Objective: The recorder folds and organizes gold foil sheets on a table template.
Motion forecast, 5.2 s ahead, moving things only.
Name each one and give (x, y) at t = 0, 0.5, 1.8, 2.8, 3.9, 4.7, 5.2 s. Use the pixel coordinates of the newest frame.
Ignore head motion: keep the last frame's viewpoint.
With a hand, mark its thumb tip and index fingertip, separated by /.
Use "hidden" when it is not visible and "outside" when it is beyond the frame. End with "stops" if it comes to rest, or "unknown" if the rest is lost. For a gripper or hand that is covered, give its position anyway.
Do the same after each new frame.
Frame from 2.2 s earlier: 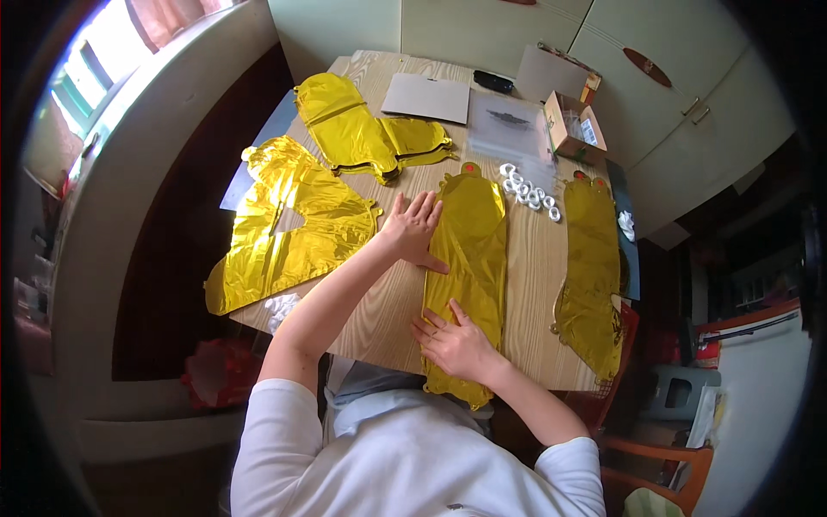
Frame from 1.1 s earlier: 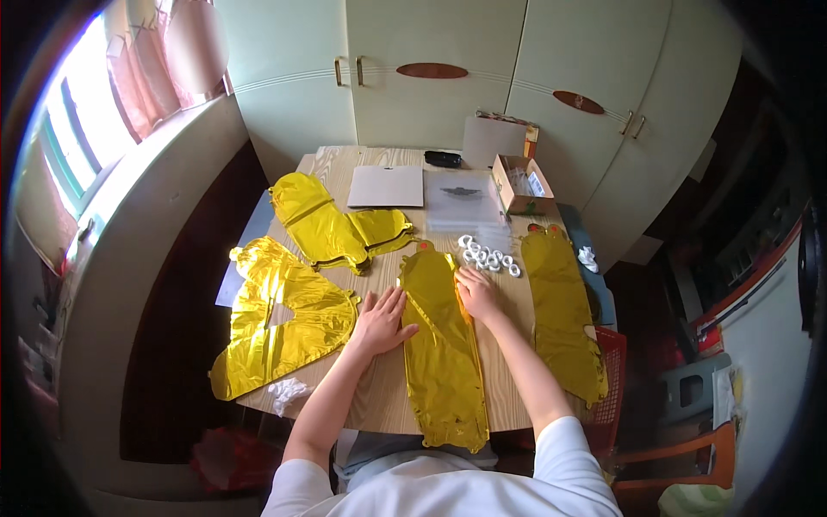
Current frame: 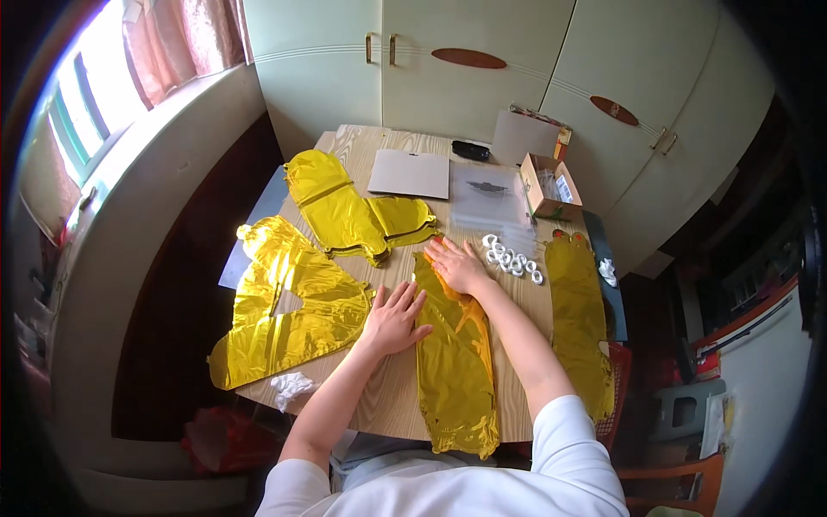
right hand: (433, 265)/(426, 247) (438, 266)/(435, 239) (489, 448)/(489, 447) (483, 466)/(488, 446) (467, 332)/(472, 291) (470, 343)/(472, 311) (468, 344)/(471, 311)

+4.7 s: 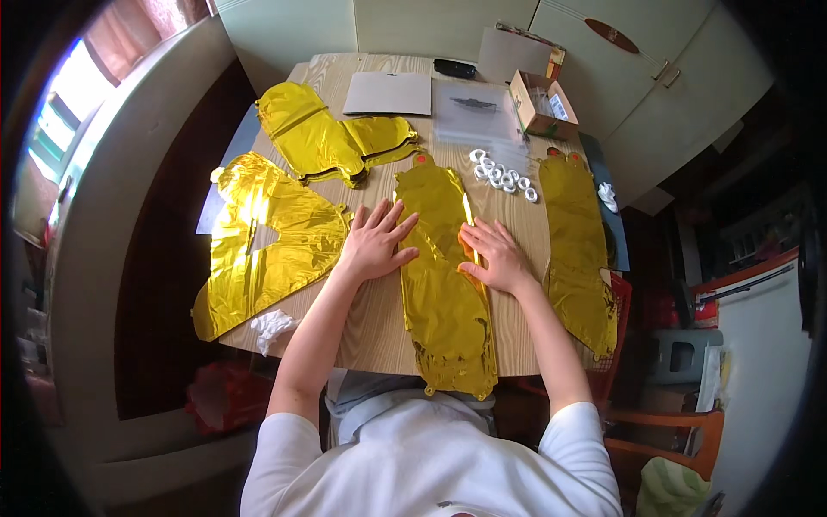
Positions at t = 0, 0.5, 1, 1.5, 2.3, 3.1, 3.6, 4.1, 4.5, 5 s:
left hand: (415, 252)/(414, 214) (415, 252)/(413, 214) (446, 307)/(454, 259) (446, 309)/(455, 261) (446, 309)/(454, 260) (479, 295)/(482, 249) (484, 249)/(469, 205) (485, 247)/(468, 193) (486, 246)/(468, 191) (424, 133)/(424, 114)
right hand: (461, 267)/(462, 232) (459, 268)/(460, 232) (458, 266)/(459, 233) (464, 230)/(455, 209) (465, 251)/(459, 225) (478, 301)/(470, 275) (478, 302)/(469, 279) (485, 316)/(474, 295) (487, 319)/(478, 304) (502, 317)/(496, 300)

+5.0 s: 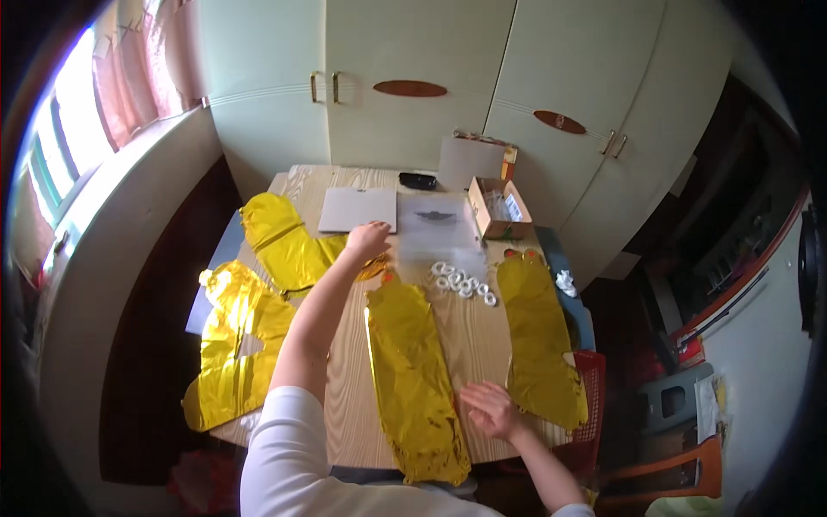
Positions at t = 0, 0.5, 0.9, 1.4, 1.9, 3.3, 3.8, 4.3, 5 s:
long gold foil balloon sheet: (411, 377) (411, 377) (411, 377) (411, 377) (411, 377) (411, 377) (416, 406) (416, 407) (409, 426)
grey cardboard template: (358, 208) (359, 208) (363, 200) (409, 357) (409, 360) (403, 360) (405, 362) (405, 363) (408, 383)
left hand: (389, 248)/(387, 229) (369, 237)/(373, 222) (375, 223)/(371, 221) (431, 394)/(426, 389) (393, 380)/(400, 353) (397, 391)/(404, 364) (398, 391)/(411, 370) (398, 392)/(411, 369) (397, 412)/(413, 390)
right hand: (469, 411)/(463, 396) (466, 415)/(462, 399) (466, 416)/(462, 399) (461, 351)/(468, 334) (452, 360)/(454, 342) (434, 378)/(429, 356) (450, 435)/(439, 415) (457, 463)/(446, 455) (438, 490)/(427, 484)

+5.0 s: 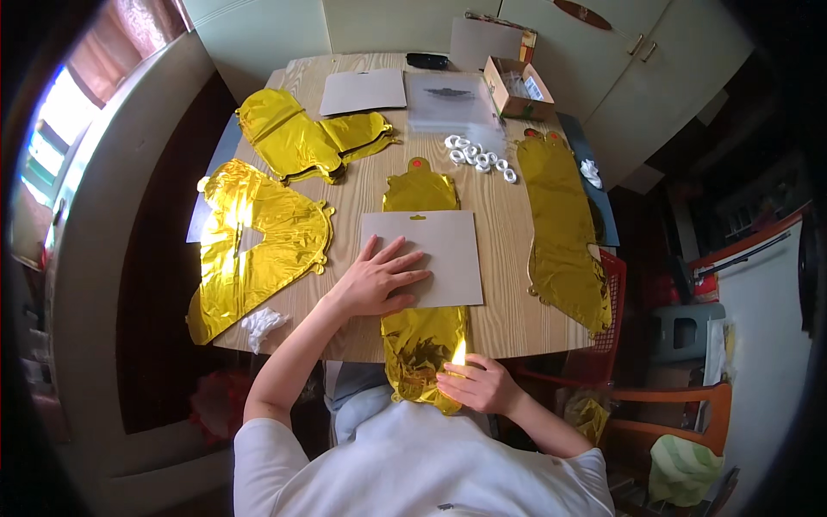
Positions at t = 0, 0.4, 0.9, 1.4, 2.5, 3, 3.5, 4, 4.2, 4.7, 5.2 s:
long gold foil balloon sheet: (424, 315) (423, 318) (424, 318) (424, 318) (424, 318) (425, 319) (423, 263) (416, 309) (416, 311) (418, 308) (419, 302)
grey cardboard template: (421, 258) (422, 259) (421, 259) (421, 258) (422, 259) (421, 258) (421, 255) (416, 304) stops
left hand: (411, 298)/(429, 273) (411, 300)/(430, 277) (409, 298)/(432, 276) (409, 292)/(429, 274) (407, 288)/(427, 274) (406, 288)/(427, 274) (399, 287)/(419, 267) (391, 344)/(405, 323) (375, 357)/(381, 340) (384, 347)/(379, 342) (383, 342)/(381, 330)
right hand: (452, 391)/(441, 383) (467, 370)/(448, 338) (459, 308)/(446, 286) (461, 300)/(447, 282) (466, 298)/(448, 282) (463, 368)/(443, 347) (455, 271)/(461, 266) (448, 318)/(453, 308) (451, 315)/(454, 307) (448, 312)/(453, 302) (445, 342)/(459, 319)

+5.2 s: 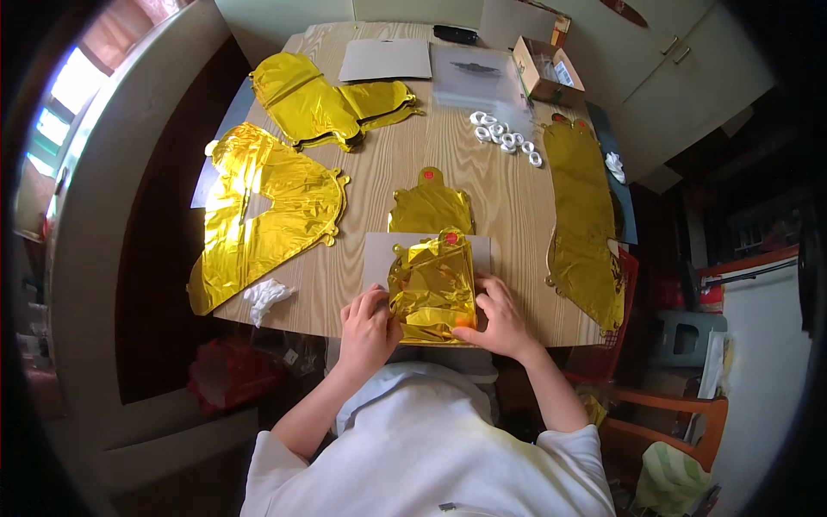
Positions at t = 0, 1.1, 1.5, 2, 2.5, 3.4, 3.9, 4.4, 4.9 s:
left hand: (391, 321)/(389, 308) (452, 378)/(449, 334) (437, 375)/(442, 327) (434, 376)/(443, 328) (432, 377)/(443, 329) (449, 382)/(462, 326) stops
right hand: (456, 326)/(471, 303) (462, 315)/(474, 303) (461, 314)/(472, 296) (450, 337)/(479, 286) (463, 329)/(484, 284) (466, 295)/(474, 258) (466, 246)/(485, 222) (453, 262)/(466, 232) (459, 243)/(462, 230)

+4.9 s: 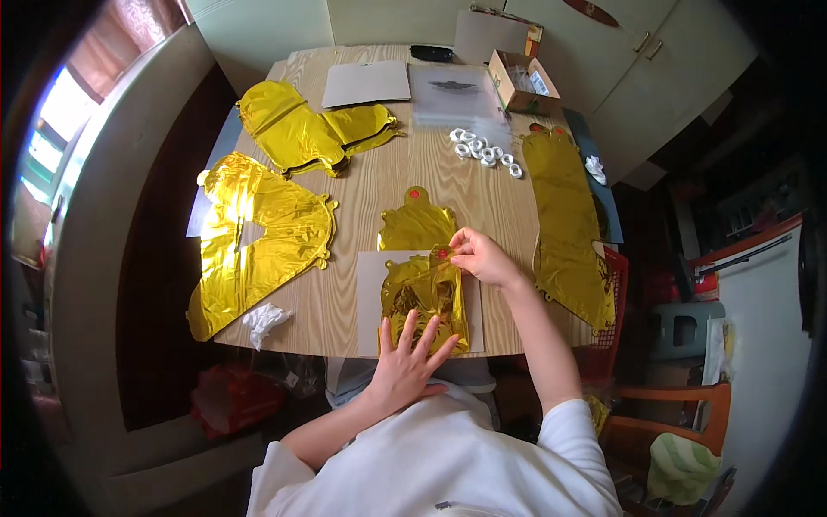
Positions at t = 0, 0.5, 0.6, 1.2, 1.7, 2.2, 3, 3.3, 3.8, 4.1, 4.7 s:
grey cardboard template: (419, 301) (419, 301) (419, 301) (419, 301) (419, 301) (419, 301) (419, 301) (419, 301) (419, 301) (420, 302) (474, 201)
right hand: (447, 258)/(449, 246) (445, 290)/(449, 261) (444, 288)/(443, 262) (453, 267)/(457, 251) (435, 331)/(429, 303) (436, 318)/(444, 274) (401, 330)/(385, 298) (401, 306)/(391, 270) (460, 228)/(472, 225) (463, 254)/(473, 248) (532, 182)/(533, 182)

